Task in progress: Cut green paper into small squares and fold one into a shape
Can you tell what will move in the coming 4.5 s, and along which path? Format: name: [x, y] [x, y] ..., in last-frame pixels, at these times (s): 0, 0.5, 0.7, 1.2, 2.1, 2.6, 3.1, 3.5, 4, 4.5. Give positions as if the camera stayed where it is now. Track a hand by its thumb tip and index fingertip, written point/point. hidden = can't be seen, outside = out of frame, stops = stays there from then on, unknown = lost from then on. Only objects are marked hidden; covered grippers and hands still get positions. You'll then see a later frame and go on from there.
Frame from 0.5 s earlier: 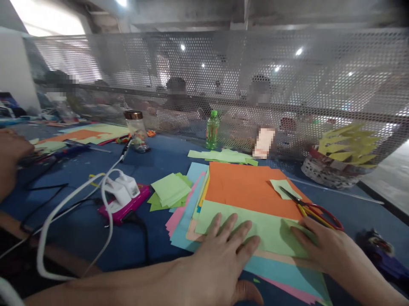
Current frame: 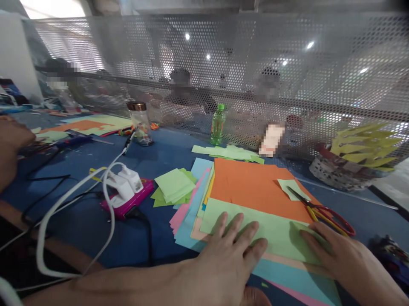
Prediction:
large light green paper sheet: [260, 230] [259, 229] [251, 227] [252, 228] [252, 228] [260, 229] [254, 229] [255, 229] [255, 229] [262, 232]

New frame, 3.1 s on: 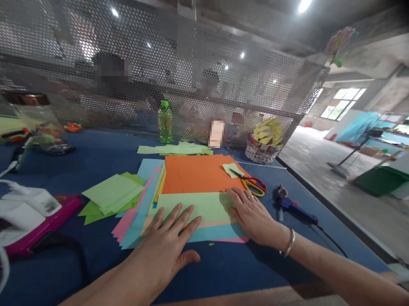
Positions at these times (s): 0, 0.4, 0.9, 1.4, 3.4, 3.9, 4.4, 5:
large light green paper sheet: [203, 208] [204, 209] [204, 208] [208, 208] [161, 150] [163, 155] stops
scissors with red and yellow handles: [250, 182] [250, 182] [250, 182] [250, 182] hidden [218, 213] stops
left hand: [199, 252]/[201, 220] [172, 256]/[177, 224] [163, 257]/[166, 226] [177, 221]/[167, 226] [169, 156]/[170, 157] [163, 156]/[168, 154] stops
right hand: [232, 207]/[227, 191] [246, 208]/[241, 193] [252, 206]/[244, 194] [254, 206]/[243, 193] unknown

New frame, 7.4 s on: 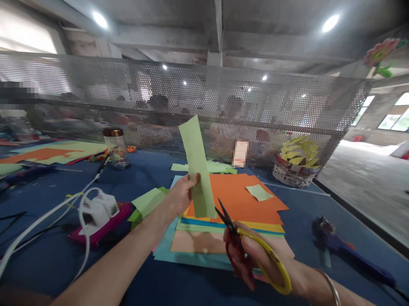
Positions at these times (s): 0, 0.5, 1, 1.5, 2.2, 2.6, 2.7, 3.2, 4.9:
large light green paper sheet: [198, 168] [204, 173] [202, 170] [204, 172] [205, 171] [209, 174] [209, 174] [208, 173] [217, 180]
scissors with red and yellow handles: [243, 241] [248, 229] [245, 229] [247, 240] [252, 240] [251, 244] [251, 244] [251, 243] hidden
left hand: [204, 175]/[203, 176] [211, 180]/[211, 178] [211, 181]/[211, 180] [212, 182]/[212, 182] [212, 184]/[215, 183] [216, 187]/[219, 187] [217, 188]/[219, 188] [218, 189]/[221, 189] [228, 201]/[228, 202]
right hand: [242, 239]/[228, 247] [243, 221]/[238, 227] [232, 225]/[237, 228] [240, 229]/[240, 260] [247, 228]/[251, 265] [249, 233]/[248, 266] stops

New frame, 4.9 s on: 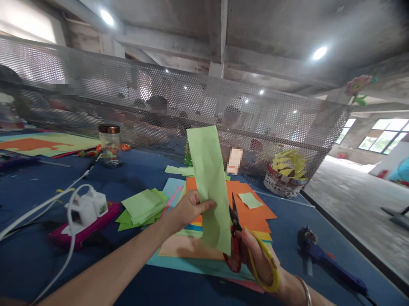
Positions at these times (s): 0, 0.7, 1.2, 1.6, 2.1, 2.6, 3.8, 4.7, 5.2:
large light green paper sheet: [212, 185] [218, 195] [221, 206] [223, 211] [222, 207] [215, 214] [217, 229] [218, 231] [218, 233]
left hand: [221, 205]/[221, 208] [226, 214]/[227, 215] [230, 220]/[232, 222] [229, 225]/[231, 226] [229, 226]/[231, 221] [214, 192]/[217, 192] [219, 195]/[219, 194] [223, 199]/[224, 202] [223, 200]/[225, 200]

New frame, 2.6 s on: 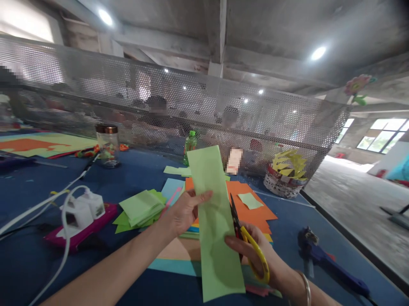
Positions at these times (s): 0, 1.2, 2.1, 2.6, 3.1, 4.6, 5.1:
large light green paper sheet: [215, 215] [217, 231] [218, 233] [219, 235] [218, 238] [223, 245] [220, 245]
scissors with red and yellow handles: [243, 235] hidden [248, 245] [247, 244] [248, 245] [248, 239] [246, 242]
left hand: [214, 193]/[217, 192] [220, 196]/[219, 195] [223, 201]/[225, 204] [223, 201]/[226, 201] [225, 208]/[228, 208] [228, 213]/[229, 212] [223, 206]/[223, 200]

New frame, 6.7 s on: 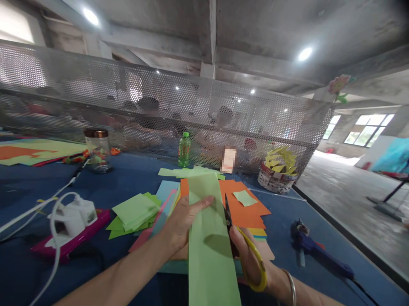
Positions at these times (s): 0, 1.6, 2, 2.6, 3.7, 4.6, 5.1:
large light green paper sheet: [210, 241] [213, 249] [212, 251] [212, 253] [207, 256] stops
left hand: [216, 198]/[218, 196] [221, 206]/[223, 207] [221, 209]/[223, 209] [222, 213]/[225, 212] [214, 199]/[215, 198] [215, 199]/[218, 203] [216, 199]/[216, 205]
right hand: [230, 228]/[224, 250] [233, 223]/[234, 253] unknown

